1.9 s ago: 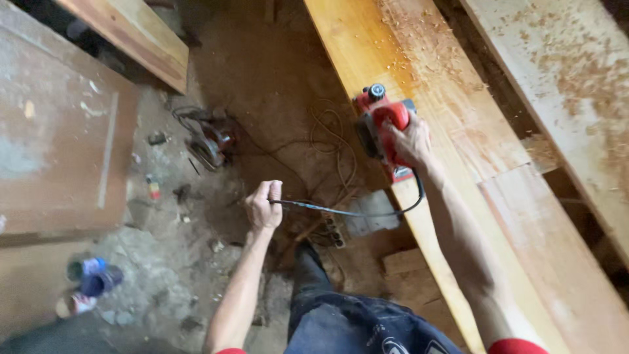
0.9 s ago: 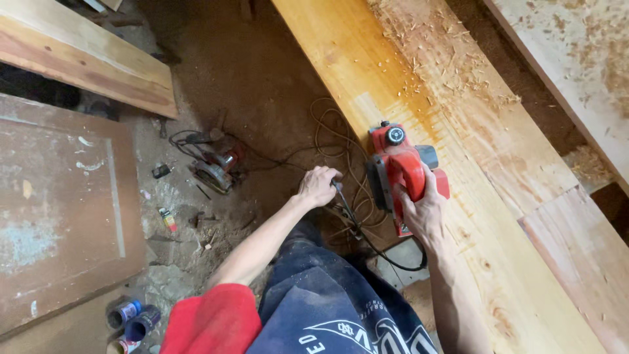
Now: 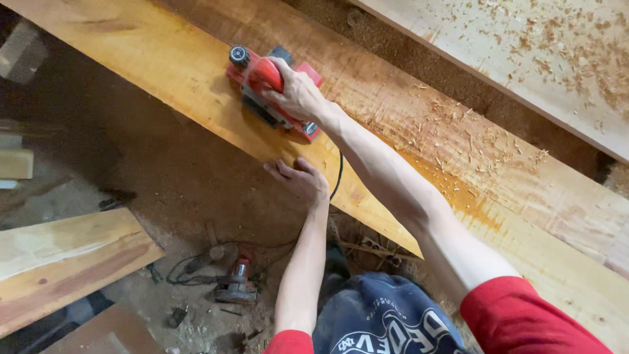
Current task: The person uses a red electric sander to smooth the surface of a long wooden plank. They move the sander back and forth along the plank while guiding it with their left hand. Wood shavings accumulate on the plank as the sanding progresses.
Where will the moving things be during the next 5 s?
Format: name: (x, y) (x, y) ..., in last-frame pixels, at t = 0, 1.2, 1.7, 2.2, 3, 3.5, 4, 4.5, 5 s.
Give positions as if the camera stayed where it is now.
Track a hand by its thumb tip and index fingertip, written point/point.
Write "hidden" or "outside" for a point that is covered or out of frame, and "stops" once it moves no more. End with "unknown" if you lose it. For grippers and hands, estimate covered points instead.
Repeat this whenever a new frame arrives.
red corded electric planer (sander): (272, 88) (293, 85) (407, 150) (532, 233) (326, 95) (297, 84) (455, 187) (295, 94) (341, 147)
left hand: (295, 159)/(275, 160) (301, 153)/(275, 156) (385, 141)/(371, 130) (540, 202)/(521, 205) (327, 154)/(298, 143) (318, 150)/(296, 142) (315, 150)/(295, 143) (306, 158)/(292, 151) (321, 145)/(301, 141)
right hand: (264, 93)/(265, 59) (292, 87)/(295, 69) (420, 166)/(419, 134) (547, 259)/(547, 225) (327, 100)/(326, 74) (285, 62)/(280, 47) (487, 204)/(470, 183) (295, 88)/(288, 74) (351, 151)/(339, 133)

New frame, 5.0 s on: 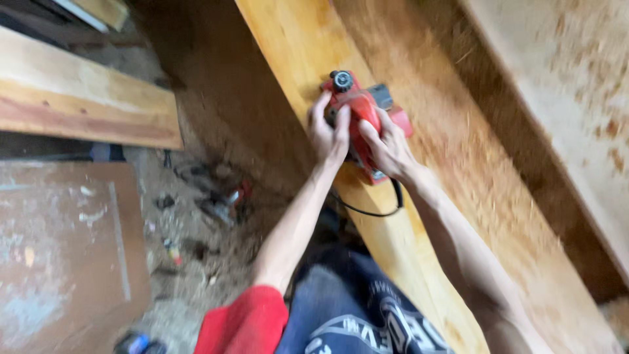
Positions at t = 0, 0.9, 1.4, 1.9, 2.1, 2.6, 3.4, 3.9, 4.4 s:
red corded electric planer (sander): (360, 120) (431, 263) (320, 72) (314, 110) (365, 200) (349, 194) (379, 270) (330, 141) (455, 258)
left hand: (343, 109)/(329, 96) (420, 210)/(415, 211) (307, 132)/(303, 127) (306, 146)/(310, 143) (298, 149)/(312, 143) (290, 156)/(311, 145) (293, 189)/(309, 184) (276, 190)/(287, 185) (368, 164)/(354, 146)
right hand: (364, 126)/(365, 106) (442, 293)/(445, 265) (316, 64)/(324, 53) (318, 87)/(319, 71) (380, 217)/(382, 190) (361, 203)/(357, 180) (393, 306)/(393, 270) (324, 143)/(339, 116) (451, 292)/(469, 263)

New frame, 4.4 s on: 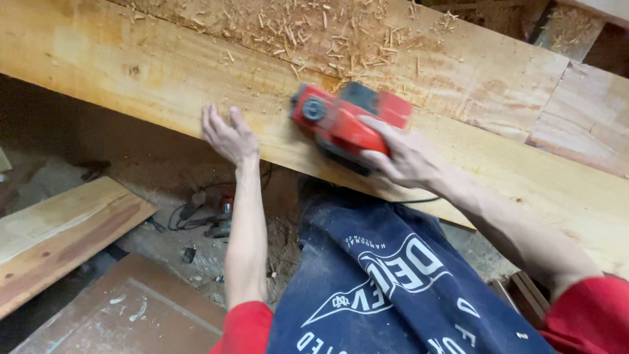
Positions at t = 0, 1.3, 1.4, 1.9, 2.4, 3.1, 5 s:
red corded electric planer (sander): (349, 126) (103, 8) (124, 15) (336, 96) (104, 21) (265, 93) (115, 21)
left hand: (233, 107)/(210, 103) (209, 86)/(179, 84) (212, 87)/(181, 84) (212, 89)/(182, 86) (198, 97)/(175, 91) (207, 71)/(197, 68) (178, 94)/(143, 95)
right hand: (368, 158)/(364, 119) outside outside (363, 111)/(354, 84) (90, 9)/outside (278, 109)/(269, 80) (101, 8)/outside

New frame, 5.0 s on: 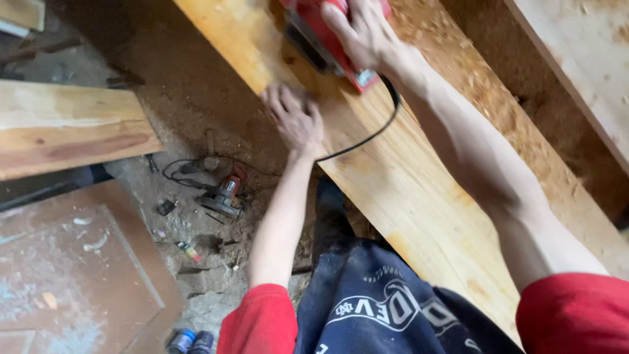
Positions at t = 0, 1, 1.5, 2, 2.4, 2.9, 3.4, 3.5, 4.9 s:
red corded electric planer (sander): (329, 28) (325, 52) (386, 211) (325, 58) (316, 24) (384, 178) outside (355, 34) (451, 205)
left hand: (309, 99)/(280, 84) (302, 101)/(279, 87) (287, 101)/(278, 88) (292, 104)/(281, 91) (295, 102)/(282, 91) (299, 99)/(283, 90) (303, 95)/(284, 88) (303, 95)/(284, 88) (325, 93)/(300, 67)
right hand: (332, 14)/outside (325, 37)/(326, 18) (394, 238)/(394, 213) (328, 57)/(335, 38) (312, 11)/outside (383, 198)/(396, 171) outside (351, 35)/(363, 17) (444, 240)/(466, 209)

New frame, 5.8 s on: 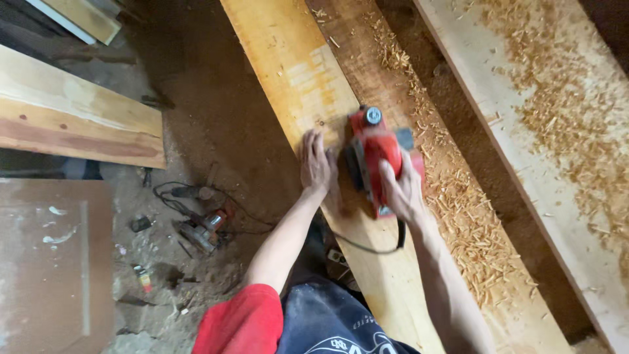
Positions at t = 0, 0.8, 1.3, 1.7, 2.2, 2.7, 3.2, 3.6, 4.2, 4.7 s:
red corded electric planer (sander): (381, 160) (333, 87) (292, 20) (354, 185) (361, 204) (273, 67) (283, 115) (301, 147) (331, 99) (403, 212)
left hand: (331, 150)/(319, 131) (288, 95)/(284, 78) (285, 87)/(280, 77) (339, 126)/(338, 120) (379, 175)/(369, 177) (256, 122)/(257, 119) (253, 157)/(256, 158) (259, 166)/(264, 168) (274, 111)/(275, 109) (328, 120)/(314, 98)
right hand: (384, 164)/(393, 144) (337, 89)/(342, 79) outside/(299, 12) (354, 199)/(359, 182) (367, 225)/(372, 211) (272, 58)/(281, 50) (282, 123)/(292, 101) (299, 171)/(313, 143) (316, 112)/(334, 92) (405, 237)/(421, 212)

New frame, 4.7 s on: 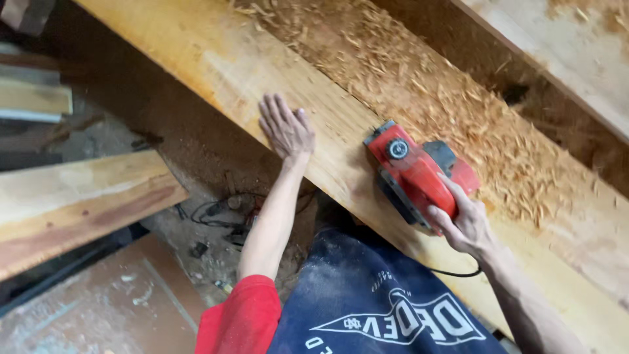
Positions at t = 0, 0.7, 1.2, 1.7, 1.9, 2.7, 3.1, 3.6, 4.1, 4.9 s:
red corded electric planer (sander): (418, 180) outside (374, 146) (274, 67) (188, 1) (374, 189) (249, 87) (335, 94) (465, 197) outside
left hand: (299, 107)/(273, 92) (288, 105)/(264, 91) (287, 107)/(264, 92) (262, 105)/(234, 88) (257, 102)/(233, 88) (246, 104)/(232, 93) (241, 107)/(228, 96) (276, 102)/(247, 89) (307, 99)/(272, 86) (304, 99)/(274, 84)
right hand: (429, 207)/(437, 172) outside (392, 159)/(387, 138) (281, 71)/(281, 55) outside (393, 216)/(389, 192) (255, 89)/(252, 64) (340, 118)/(347, 87) (480, 228)/(485, 198) outside

